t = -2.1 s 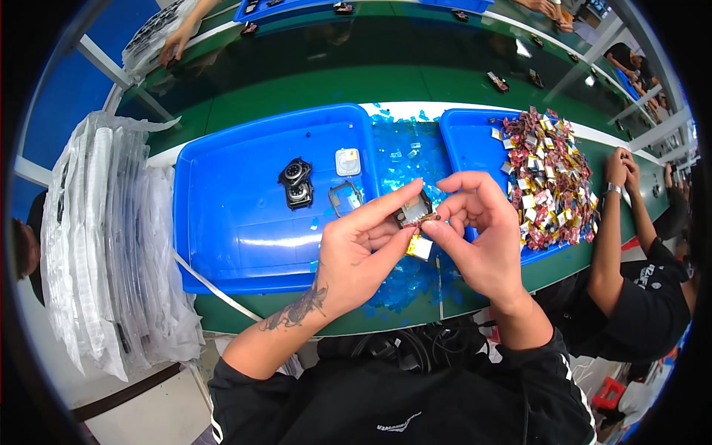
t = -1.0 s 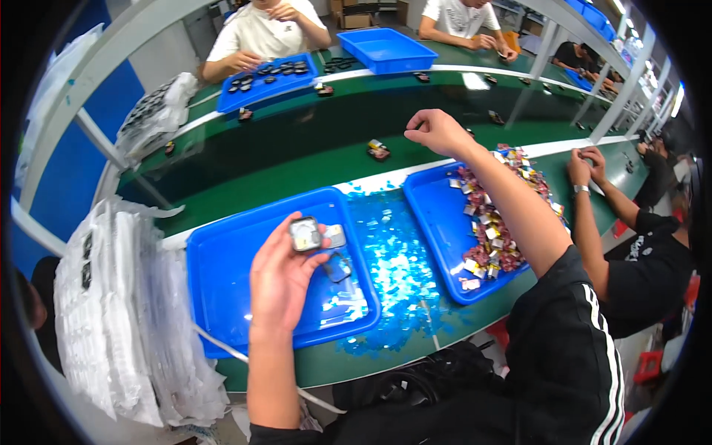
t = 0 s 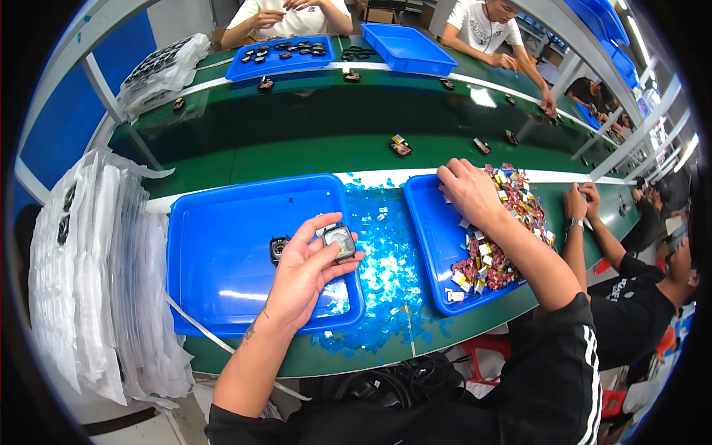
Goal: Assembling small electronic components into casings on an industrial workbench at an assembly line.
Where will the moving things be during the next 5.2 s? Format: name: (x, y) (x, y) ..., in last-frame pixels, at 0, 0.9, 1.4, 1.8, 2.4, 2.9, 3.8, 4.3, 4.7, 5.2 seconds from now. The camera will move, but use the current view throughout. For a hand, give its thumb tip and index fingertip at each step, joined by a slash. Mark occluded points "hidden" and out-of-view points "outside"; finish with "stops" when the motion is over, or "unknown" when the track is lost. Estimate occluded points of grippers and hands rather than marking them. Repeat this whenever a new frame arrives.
black smartwatch casing: (338, 241) (353, 252) (353, 251) (352, 251) (357, 261) (349, 250) (370, 247) (373, 244) (372, 240) (377, 246)
red circuit board with battery: hidden (385, 282) (390, 274) (383, 282) (394, 280) (383, 272) (381, 281) (365, 286) (368, 285) (381, 290)
left hand: (337, 243)/(338, 216) (380, 281)/(380, 274) (379, 277)/(379, 268) (376, 281)/(375, 274) (382, 285)/(382, 274) (377, 275)/(376, 266) (368, 270)/(365, 231) (362, 258)/(366, 231) (364, 261)/(367, 232) (366, 268)/(371, 237)
right hand: (446, 188)/(446, 178) (397, 265)/(392, 264) (392, 257)/(395, 259) (397, 265)/(394, 260) (401, 271)/(396, 277) (392, 270)/(392, 254) (384, 262)/(379, 254) (379, 260)/(381, 248) (377, 256)/(379, 247) (379, 262)/(390, 260)

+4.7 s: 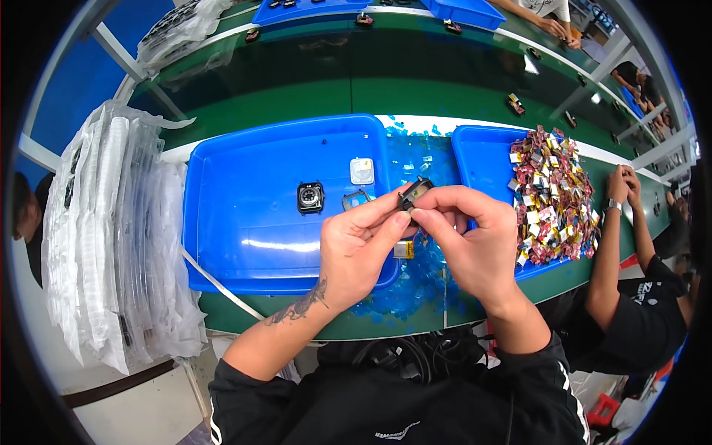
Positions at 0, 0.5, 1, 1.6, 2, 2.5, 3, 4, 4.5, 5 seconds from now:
black smartwatch casing: (415, 194) (427, 202) (427, 204) (428, 207) (425, 220) (431, 212) (426, 207) (495, 96) stops
red circuit board with battery: (405, 245) (427, 251) (427, 241) (441, 239) (435, 236) (426, 219) (423, 215) (492, 92) stops
black smartwatch casing: (310, 197) (310, 197) (310, 197) (310, 197) (310, 197) (310, 197) (310, 197) (313, 189) (359, 191) (341, 185)
left hand: (404, 217)/(410, 184) (407, 226)/(414, 190) (397, 214)/(406, 187) (416, 238)/(442, 218) (418, 242)/(424, 226) (421, 238)/(425, 203) (418, 232)/(421, 196) (309, 189)/(310, 152) (364, 195)/(356, 168) (337, 177)/(328, 154)
right hand: (420, 213)/(423, 203) (422, 220)/(435, 219) (431, 198)/(426, 181) (447, 227)/(448, 224) (447, 239)/(448, 234) (437, 228)/(454, 208) (430, 220)/(453, 179) (501, 94)/(504, 90) (511, 206)/(518, 194) (538, 194)/(535, 188)

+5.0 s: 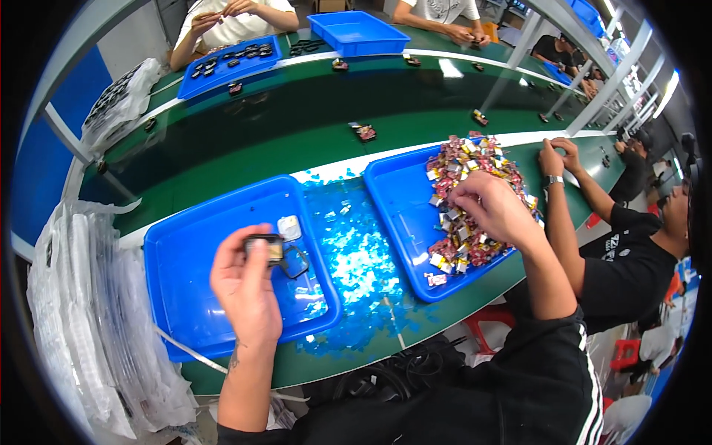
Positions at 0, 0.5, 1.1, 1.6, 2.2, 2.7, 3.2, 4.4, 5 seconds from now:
black smartwatch casing: (265, 249) (272, 258) (322, 264) (325, 265) (330, 266) (329, 266) hidden (326, 257) (341, 249)
red circuit board with battery: (452, 209) (445, 222) (351, 267) (359, 271) (362, 277) (362, 274) (362, 277) (352, 311) (352, 284)
left hand: (261, 243)/(251, 224) (272, 246)/(273, 236) (355, 284)/(353, 272) stops
right hand: (461, 202)/(457, 196) (443, 208)/(452, 203) (351, 268)/(362, 260) (354, 273)/(364, 262) (363, 269)/(366, 260) (369, 271)/(371, 266) (369, 268)/(372, 259) (350, 283)/(344, 273) (353, 262)/(353, 256)

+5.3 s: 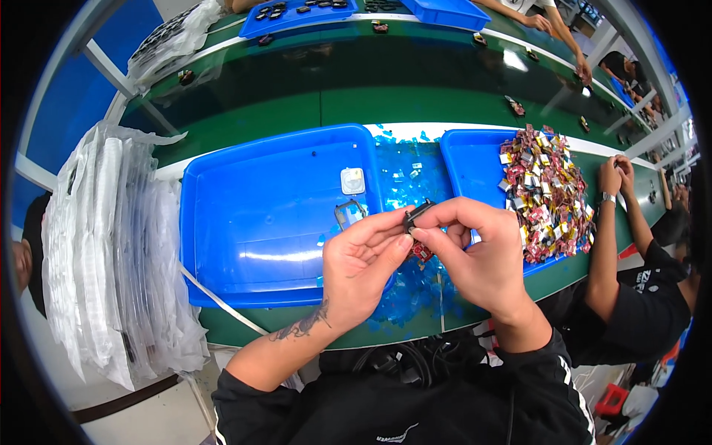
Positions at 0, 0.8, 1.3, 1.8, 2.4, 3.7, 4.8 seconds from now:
black smartwatch casing: (419, 216) (400, 201) (420, 223) (420, 234) (416, 226) (411, 100) (442, 99)
red circuit board with battery: (421, 251) (406, 237) (435, 250) (435, 255) (428, 241) (410, 95) (443, 93)
smartwatch casing with pale interior: (352, 180) (352, 180) (352, 180) (352, 180) (352, 180) (352, 180) (450, 227)
black watch bezel frame: (350, 214) (350, 214) (350, 214) (350, 214) (350, 214) (350, 214) (365, 195)
left hand: (405, 244)/(408, 210) (384, 222)/(381, 188) (418, 251)/(434, 223) (414, 258)/(429, 239) (418, 249)/(424, 225) (431, 316)/(466, 308) (358, 204)/(374, 187)
right hand: (423, 230)/(427, 224) (422, 238)/(437, 213) (444, 237)/(447, 222) (444, 244)/(446, 237) (432, 241)/(447, 219) (408, 107)/(422, 91) (444, 237)/(429, 226)

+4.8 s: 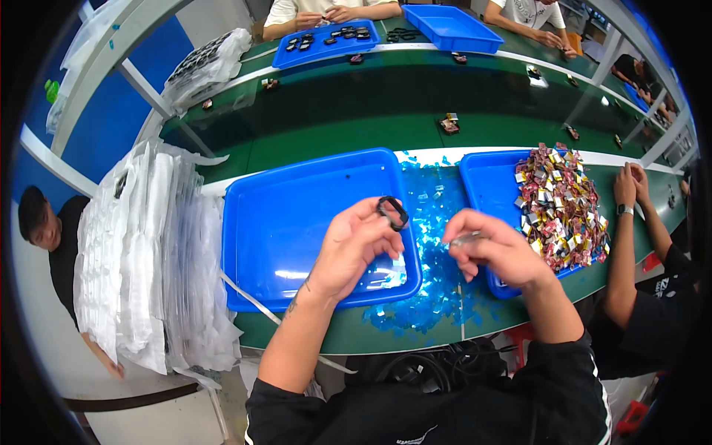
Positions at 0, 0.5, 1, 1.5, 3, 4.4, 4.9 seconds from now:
smartwatch casing with pale interior: (465, 239) (459, 236) (439, 267) (440, 248) (440, 261) (403, 226) (437, 247)
black watch bezel frame: (392, 212) (380, 216) (364, 211) (424, 234) (436, 259) (404, 226) (437, 247)
red circuit board with battery: hidden hidden hidden hidden hidden (567, 189) (469, 275)
left hand: (385, 220)/(399, 206) (386, 213)/(392, 203) (360, 206)/(356, 203) (412, 233)/(433, 222) (431, 273)/(437, 252) (396, 227)/(407, 213) (460, 279)/(459, 264)
right hand: (462, 249)/(448, 240) (459, 243)/(448, 220) (440, 276)/(442, 267) (448, 253)/(449, 234) (449, 265)/(449, 251) (570, 188)/(565, 182) (469, 257)/(461, 246)

